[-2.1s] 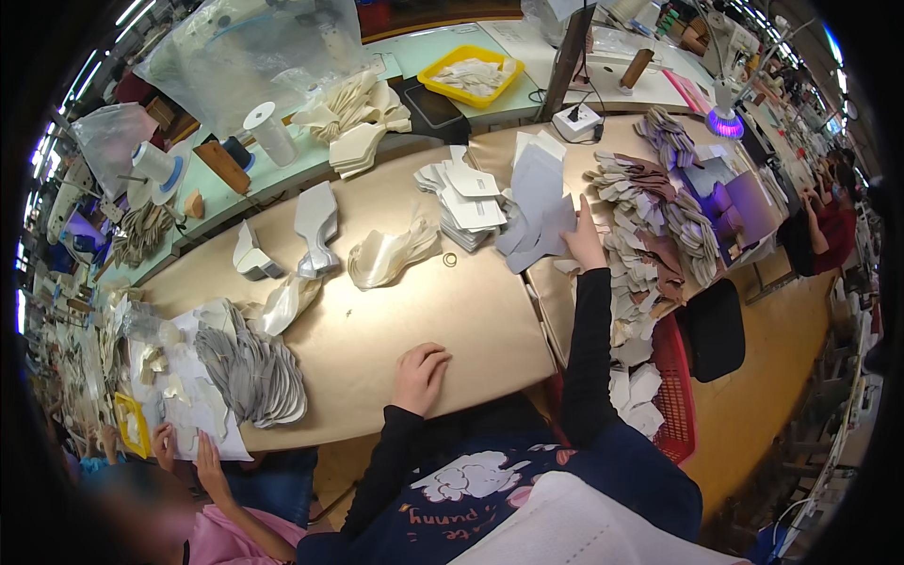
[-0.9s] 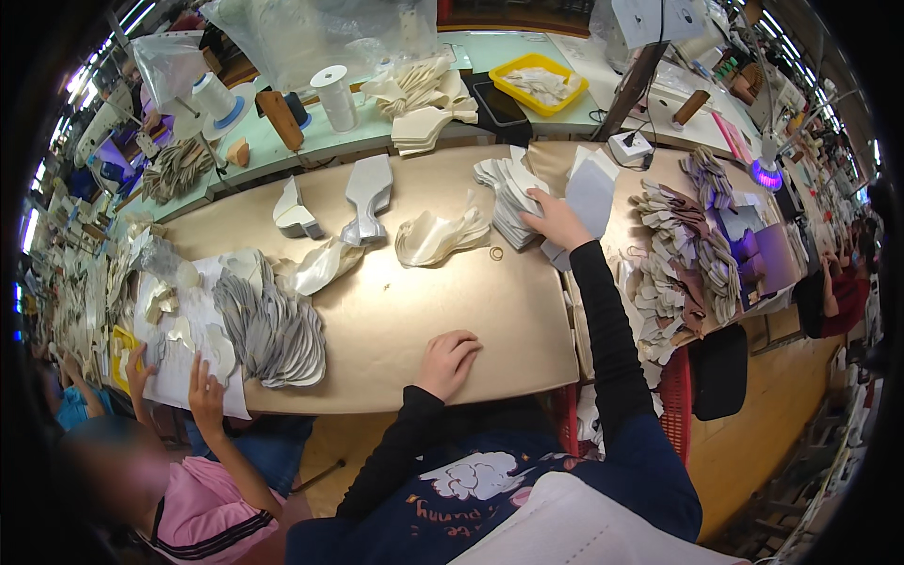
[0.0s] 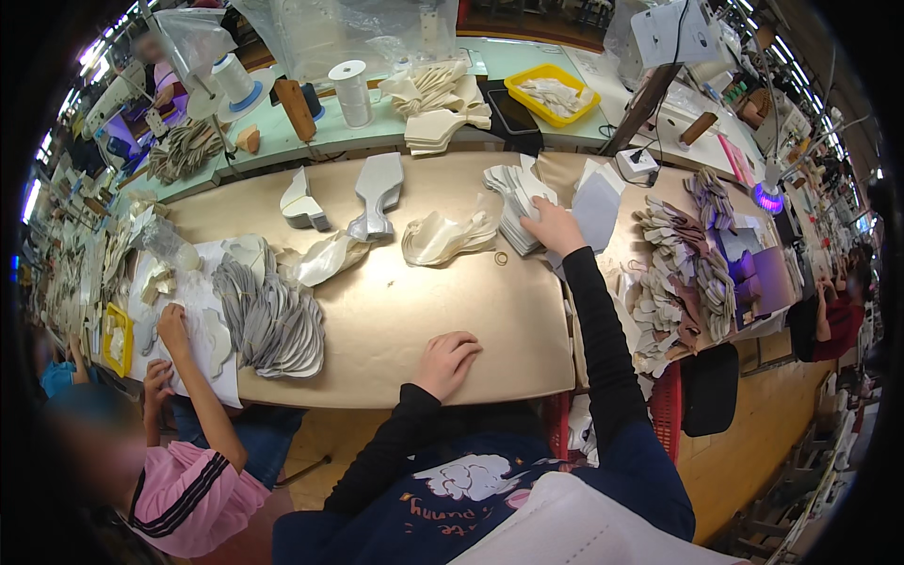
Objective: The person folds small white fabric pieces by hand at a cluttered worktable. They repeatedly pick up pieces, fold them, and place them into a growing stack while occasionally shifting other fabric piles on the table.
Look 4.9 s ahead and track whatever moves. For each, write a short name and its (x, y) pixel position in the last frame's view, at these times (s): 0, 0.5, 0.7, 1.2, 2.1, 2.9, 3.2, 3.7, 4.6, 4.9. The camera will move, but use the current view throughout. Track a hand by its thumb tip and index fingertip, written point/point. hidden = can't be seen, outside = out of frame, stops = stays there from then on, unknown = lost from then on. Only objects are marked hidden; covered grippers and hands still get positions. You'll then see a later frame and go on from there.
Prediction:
stack of white fabric pieces with grey backs: (535, 191) (539, 178) (538, 184) (463, 314) (447, 309) stops
white fabric piece with logo window: hidden hidden hidden (420, 308) (407, 329) (491, 372) (490, 369) (491, 368) (534, 346) (534, 346)
left hand: (473, 356)/(478, 349) (472, 355)/(477, 348) (472, 353)/(474, 335) (395, 322)/(384, 305) (353, 336)/(355, 323) (472, 394)/(483, 378) (469, 390)/(485, 369) (465, 379)/(472, 357) (447, 380)/(444, 374) (449, 412)/(458, 398)
right hand: (523, 221)/(537, 205) (545, 201)/(554, 195) (549, 239)/(558, 205) (520, 355)/(516, 330) (463, 332)/(481, 295) (513, 392)/(510, 374) (508, 390)/(502, 372) (516, 375)/(532, 347) (511, 383)/(508, 374) (486, 418)/(478, 401)

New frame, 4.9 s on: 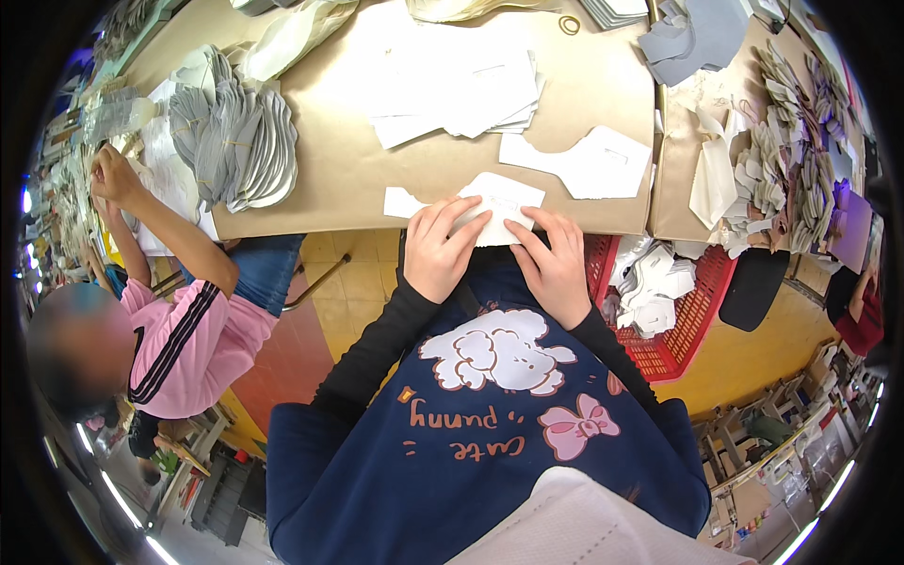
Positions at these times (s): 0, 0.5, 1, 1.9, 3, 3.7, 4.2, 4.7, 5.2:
white fabric piece with logo window: (499, 205) (499, 203) (496, 202) (602, 159) (601, 161) (602, 159) (613, 175) (646, 144) (646, 144)
white fabric piece with logo window: hidden hidden hidden (488, 178) (476, 187) (477, 189) (477, 187) (487, 188) (505, 213)
small white logo label: hidden hidden hidden (495, 165) (478, 181) (481, 179) (480, 179) (492, 186) (509, 195)
left hand: (472, 232)/(485, 215) (471, 233)/(491, 211) (463, 206)/(456, 179) (448, 179)/(439, 153) (455, 214)/(470, 191) (454, 215)/(468, 193) (464, 218)/(469, 196) (454, 213)/(457, 194) (489, 229)/(495, 209)
right hand: (519, 248)/(512, 225) (516, 245)/(507, 213) (526, 228)/(546, 194) (611, 194)/(611, 178) (504, 218)/(489, 191) (617, 160)/(648, 129) (644, 172)/(666, 143) (539, 205)/(539, 167) (522, 203)/(518, 186)

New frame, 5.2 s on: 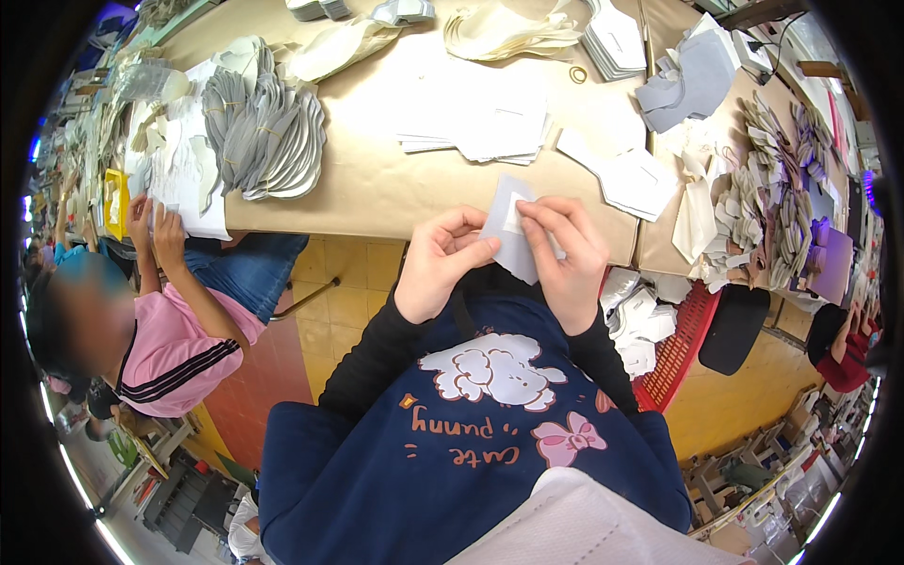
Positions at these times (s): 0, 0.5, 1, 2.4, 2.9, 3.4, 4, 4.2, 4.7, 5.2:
stack of white fabric pieces with grey backs: (492, 124) (492, 124) (492, 124) (492, 124) (492, 124) (486, 99) (541, 199) (547, 205) (521, 200) (480, 141)
white fabric piece with logo window: (510, 229) (518, 205) (513, 201) (522, 225) (445, 127) (481, 88) hidden hidden hidden (504, 160)
small white logo label: (516, 213) hidden hidden (527, 218) (459, 121) hidden hidden hidden hidden (513, 152)
left hand: (495, 241)/(501, 225) (506, 247)/(507, 240) (505, 244)/(509, 234) (507, 272)/(528, 236) (427, 157)/(424, 138) (471, 106)/(465, 80) (515, 209)/(516, 179) (494, 206)/(497, 175) (504, 228)/(494, 194) (483, 215)/(493, 184)
right hand: (525, 222)/(524, 205) (529, 238)/(531, 223) (528, 232)/(531, 219) (572, 245)/(576, 236) (570, 223)/(571, 216) (565, 218)/(569, 212) (562, 232)/(569, 199) (602, 236)/(603, 210) (551, 242)/(571, 189) (605, 245)/(603, 230)

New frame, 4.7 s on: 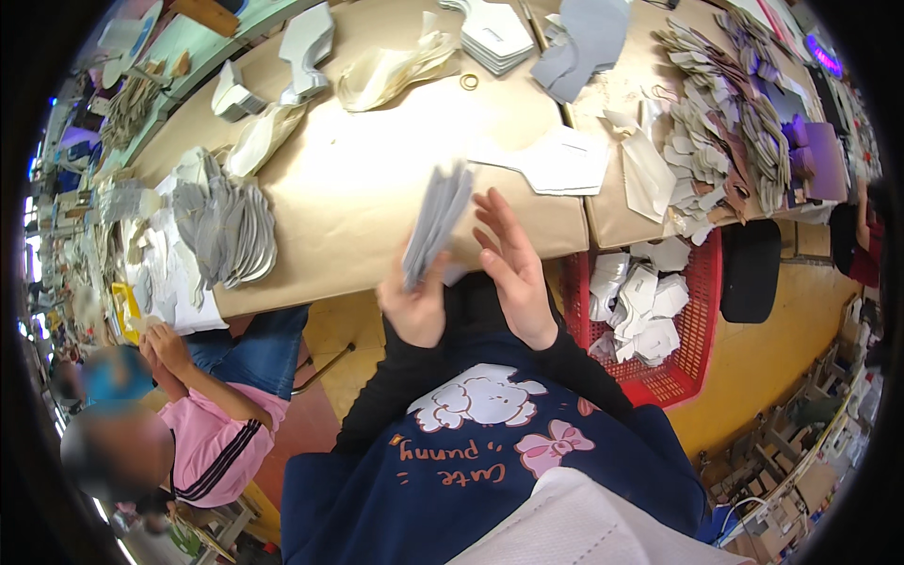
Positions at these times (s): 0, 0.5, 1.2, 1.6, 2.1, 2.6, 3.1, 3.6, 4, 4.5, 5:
stack of white fabric pieces with grey backs: (438, 223) (400, 180) (409, 191) stops
white fabric piece with logo window: hidden (433, 190) (472, 237) (479, 239) (480, 238) (481, 237) (465, 234) (458, 255) (470, 258) (473, 260) (480, 256)
small white logo label: hidden (439, 180) (475, 225) (484, 230) (479, 229) (482, 231) (475, 237) (465, 245) hidden hidden hidden
left hand: (438, 254)/(416, 226) (432, 248)/(429, 216) (460, 281)/(461, 254) (486, 277)/(486, 242) (484, 277)/(476, 237) (494, 275)/(485, 235) (472, 270)/(467, 246) (462, 283)/(464, 271) (468, 290)/(468, 277) (473, 291)/(468, 280) (479, 285)/(476, 276)
right hand: (481, 253)/(489, 194) (555, 237)/(548, 222) (509, 231)/(502, 213) (510, 231)/(510, 215) (489, 228)/(490, 209) (532, 221)/(530, 206) (501, 261)/(493, 236) (481, 274)/(476, 260) (494, 276)/(490, 267) (494, 277)/(492, 267) (502, 270)/(500, 264)

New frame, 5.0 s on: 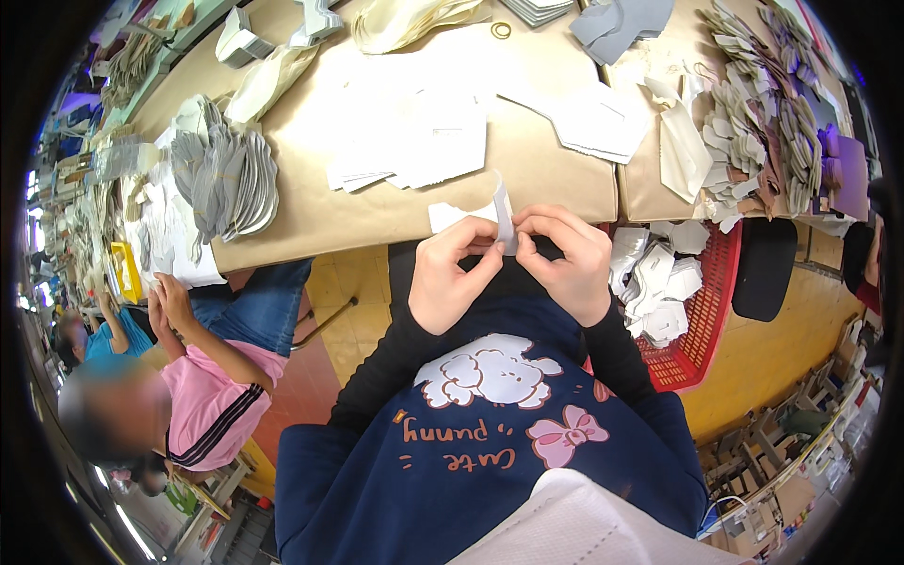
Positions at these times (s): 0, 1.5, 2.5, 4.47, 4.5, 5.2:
white fabric piece with logo window: (503, 216) (507, 217) (498, 208) (546, 194) (545, 194) (542, 211)
small white logo label: hidden (513, 205) (507, 198) hidden hidden (566, 196)
left hand: (498, 248)/(497, 238) (501, 243)/(500, 234) (498, 226)/(495, 220) (556, 206)/(551, 202) (555, 207)/(552, 204) (541, 214)/(541, 210)
right hand: (525, 234)/(525, 227) (526, 229)/(527, 219) (520, 226)/(519, 213) (571, 207)/(571, 201) stops

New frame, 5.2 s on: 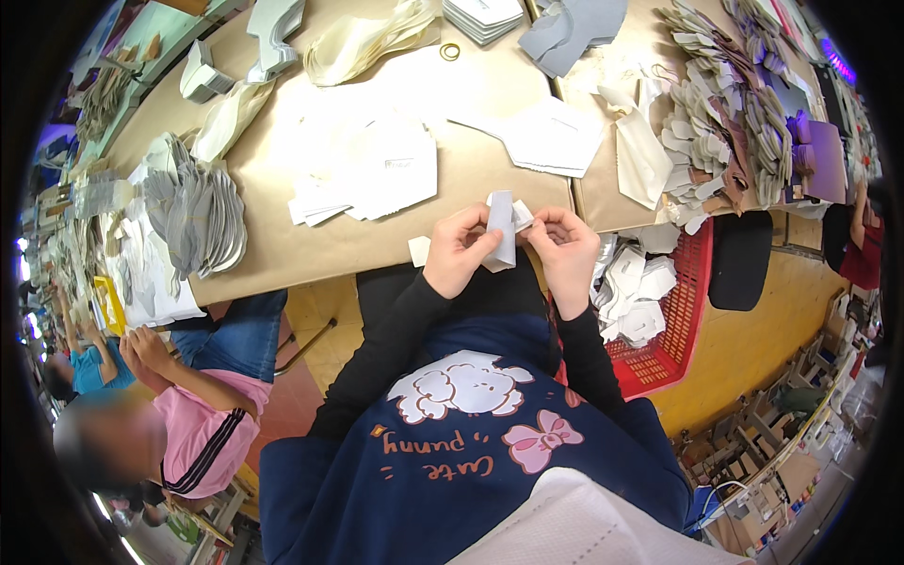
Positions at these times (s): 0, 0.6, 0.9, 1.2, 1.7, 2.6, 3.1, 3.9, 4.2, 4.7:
white fabric piece with logo window: (500, 230) (434, 250) (297, 314) (450, 250) (504, 280) (498, 238) (484, 227) stops
small white logo label: (521, 215) (498, 217) (483, 208) stops
left hand: (499, 234)/(499, 229) (398, 267)/(402, 234) (286, 330)/(287, 289) (454, 279)/(442, 284) (499, 273)/(514, 240) (457, 239)/(450, 201) (463, 224)/(459, 217) stops
right hand: (528, 222)/(528, 217) (519, 209)/(510, 206) (502, 202)/(504, 191) (499, 260)/(494, 214) (532, 280)/(523, 247) (532, 232)/(534, 209) (513, 230)/(518, 215) stops

